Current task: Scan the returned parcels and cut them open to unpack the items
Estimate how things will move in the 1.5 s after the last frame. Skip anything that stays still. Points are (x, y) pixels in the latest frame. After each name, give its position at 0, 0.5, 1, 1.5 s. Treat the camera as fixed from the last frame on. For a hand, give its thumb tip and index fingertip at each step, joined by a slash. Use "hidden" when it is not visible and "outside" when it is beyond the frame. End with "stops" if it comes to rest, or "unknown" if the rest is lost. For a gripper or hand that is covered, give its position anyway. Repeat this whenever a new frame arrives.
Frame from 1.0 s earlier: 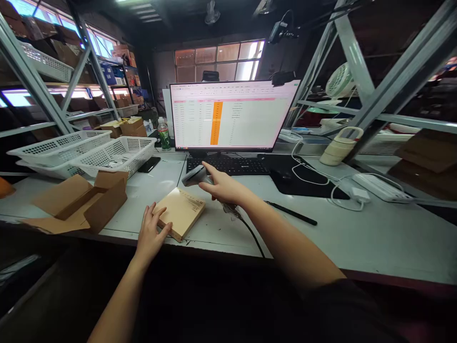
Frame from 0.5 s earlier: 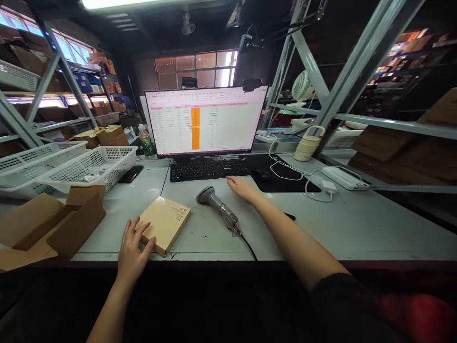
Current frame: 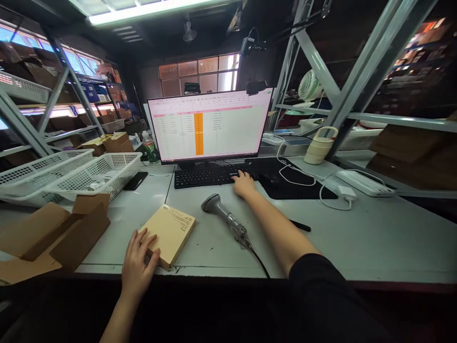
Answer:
flat tan box: (167, 234) (163, 232) (155, 249) (165, 231)
left hand: (156, 248)/(155, 236) (143, 259)/(134, 242) (155, 281)/(123, 262) (182, 254)/(167, 238)
right hand: (236, 184)/(232, 180) (180, 212)/(181, 196) (177, 279)/(175, 241) (177, 261)/(174, 229)

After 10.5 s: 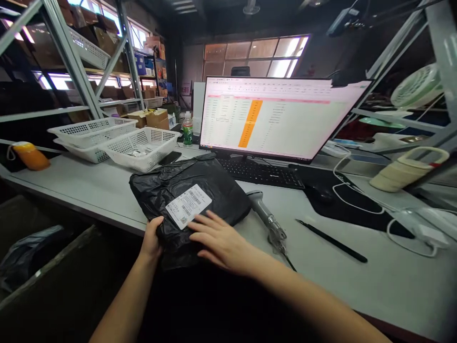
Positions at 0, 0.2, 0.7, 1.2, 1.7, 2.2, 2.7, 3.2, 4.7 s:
grey barcode scanner: (265, 214) (265, 214) (278, 204) (279, 204) (278, 220) stops
black plastic mailer bag: (189, 202) (188, 201) (187, 204) (182, 202) (173, 201) (177, 202) (181, 199) (181, 200) (192, 192)
thin black knife: (333, 241) (333, 241) (333, 241) (333, 241) (333, 241) (333, 241) (333, 241) (338, 244) (280, 178)
left hand: (165, 214)/(168, 211) (162, 217)/(165, 216) (161, 218)/(166, 213) (160, 220)/(161, 223) (162, 226)/(160, 231) (161, 225)/(158, 228) (159, 220)/(158, 226) (152, 221)/(147, 216) (169, 168)/(170, 165)
right hand: (203, 249)/(196, 237) (256, 205)/(262, 184) (274, 201)/(263, 186) (281, 209)/(271, 185) (287, 197)/(283, 195) (282, 186)/(280, 186) (304, 200)/(297, 191) (327, 242)/(329, 240) (243, 160)/(249, 167)

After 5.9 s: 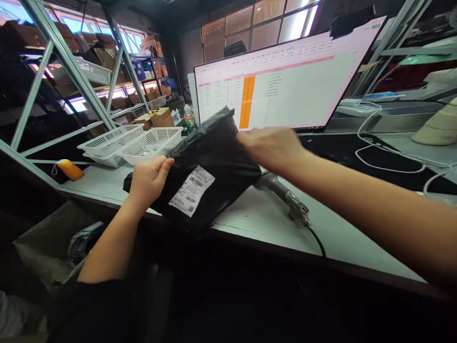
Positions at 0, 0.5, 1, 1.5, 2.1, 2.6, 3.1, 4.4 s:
black plastic mailer bag: (200, 173) (191, 184) (189, 178) (181, 183) (175, 172) (184, 182) (188, 182) (161, 206)
white Jindazhi bag: hidden hidden (188, 179) (188, 181) (189, 173) (197, 180) (196, 184) (183, 192)
left hand: (169, 159)/(156, 176) (172, 152)/(173, 156) (153, 156)/(157, 149) (144, 156)/(145, 156) (145, 150)/(151, 149) (177, 156)/(174, 165) (169, 159)/(170, 164) (187, 188)/(191, 168)
right hand: (249, 138)/(247, 141) (273, 170)/(268, 166) (200, 203)/(210, 202) (232, 197)/(237, 198) (218, 171)/(220, 156) (205, 166)/(204, 153) (212, 159)/(211, 150) (201, 200)/(200, 195)

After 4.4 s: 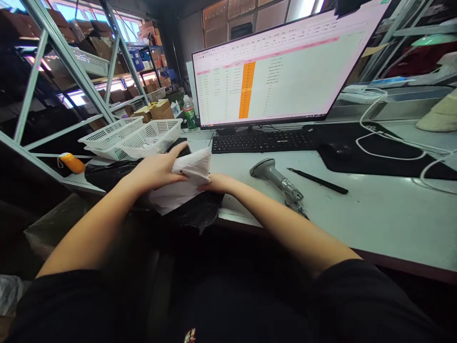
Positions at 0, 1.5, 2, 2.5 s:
white Jindazhi bag: (182, 181) (213, 124) (224, 133) (210, 150)
left hand: (185, 175)/(189, 157) (120, 193)/(123, 188) unknown
right hand: (200, 190)/(199, 185) (240, 148)/(242, 135) (243, 159)/(243, 147) (240, 160)/(242, 154)

